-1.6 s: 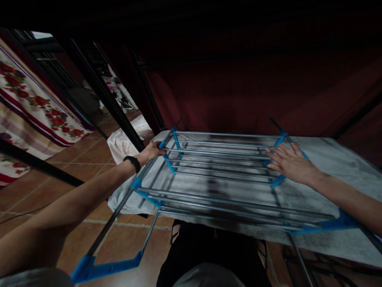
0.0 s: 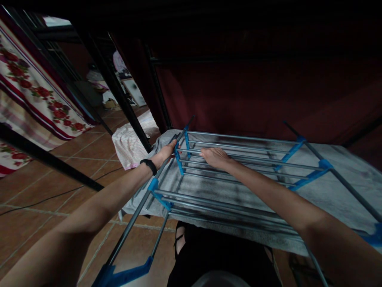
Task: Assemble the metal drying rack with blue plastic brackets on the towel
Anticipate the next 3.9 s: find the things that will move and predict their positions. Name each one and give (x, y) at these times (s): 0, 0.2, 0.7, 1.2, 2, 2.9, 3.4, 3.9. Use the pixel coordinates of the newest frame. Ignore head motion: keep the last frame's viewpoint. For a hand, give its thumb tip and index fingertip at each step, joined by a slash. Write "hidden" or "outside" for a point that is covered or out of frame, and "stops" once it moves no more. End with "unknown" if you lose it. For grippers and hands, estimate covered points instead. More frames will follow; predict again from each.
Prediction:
right hand: (200, 154)/(203, 156) (201, 154)/(203, 157) (200, 155)/(201, 155) (311, 132)/(300, 138) (325, 153)/(315, 161) (214, 173)/(208, 164) (180, 164)/(181, 159) unknown

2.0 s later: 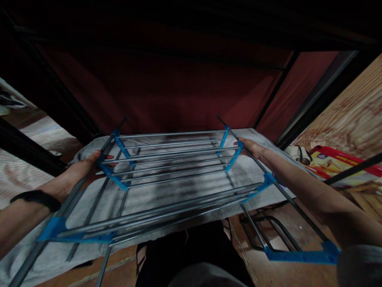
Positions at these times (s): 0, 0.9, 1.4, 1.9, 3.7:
metal drying rack with blue brackets: (182, 179) (180, 185) (179, 186) (175, 187) (180, 186)
left hand: (101, 152)/(110, 157) (104, 153)/(111, 163) (103, 154)/(113, 163) stops
right hand: (239, 138)/(235, 145) (158, 179)/(151, 172) (112, 182)/(113, 175) unknown

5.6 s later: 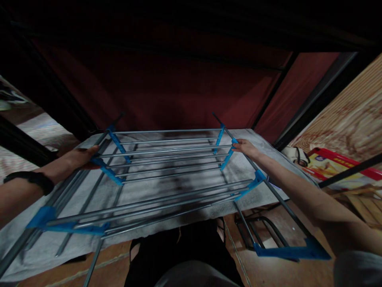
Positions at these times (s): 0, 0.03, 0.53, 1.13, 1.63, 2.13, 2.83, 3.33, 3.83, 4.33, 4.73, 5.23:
metal drying rack with blue brackets: (177, 175) (177, 175) (177, 170) (177, 169) (179, 169) (180, 168) (179, 168) (180, 169) (173, 175) (174, 175) (177, 171) (178, 171)
right hand: (232, 145)/(232, 145) (232, 145)/(232, 145) (228, 140)/(229, 140) (242, 145)/(237, 150) (249, 156)/(240, 159) (247, 157)/(239, 159) (246, 157)/(238, 160) (246, 157)/(238, 161) (244, 160)/(239, 164) (244, 159)/(241, 164) stops

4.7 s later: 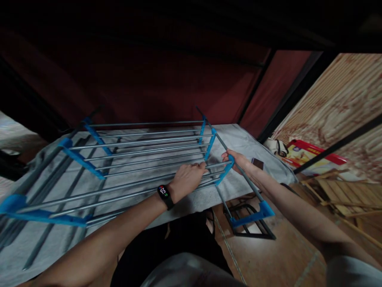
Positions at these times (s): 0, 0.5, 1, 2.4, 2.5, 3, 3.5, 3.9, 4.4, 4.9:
metal drying rack with blue brackets: (159, 168) (161, 168) (160, 168) (148, 178) (148, 179) (146, 179) stops
left hand: (206, 172)/(203, 170) (206, 172)/(203, 171) (207, 173)/(204, 172) (10, 181)/(40, 194) (16, 187)/(54, 200) (18, 188)/(46, 208) (28, 187)/(61, 200) (30, 188)/(57, 200) (31, 187)/(60, 202) (34, 187)/(53, 208)
right hand: (227, 150)/(223, 156) (227, 150)/(223, 156) (227, 151)/(223, 156) (192, 179)/(189, 176) (193, 179)/(189, 176) (194, 180)/(190, 175) (186, 182)/(185, 179) (179, 183)/(177, 179) (175, 183)/(172, 180) (176, 183)/(172, 180)

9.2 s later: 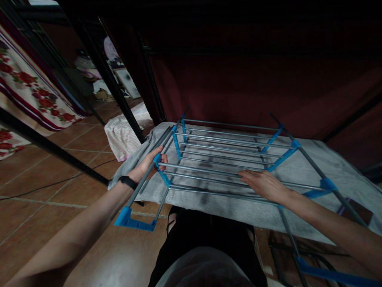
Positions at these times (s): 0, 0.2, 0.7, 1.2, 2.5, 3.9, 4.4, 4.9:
left hand: (163, 147)/(165, 163) (163, 147)/(165, 163) (163, 148)/(166, 164) (165, 145)/(165, 162) (167, 149)/(166, 162) (165, 147)/(167, 163) (166, 148)/(167, 163) (156, 136)/(163, 146)

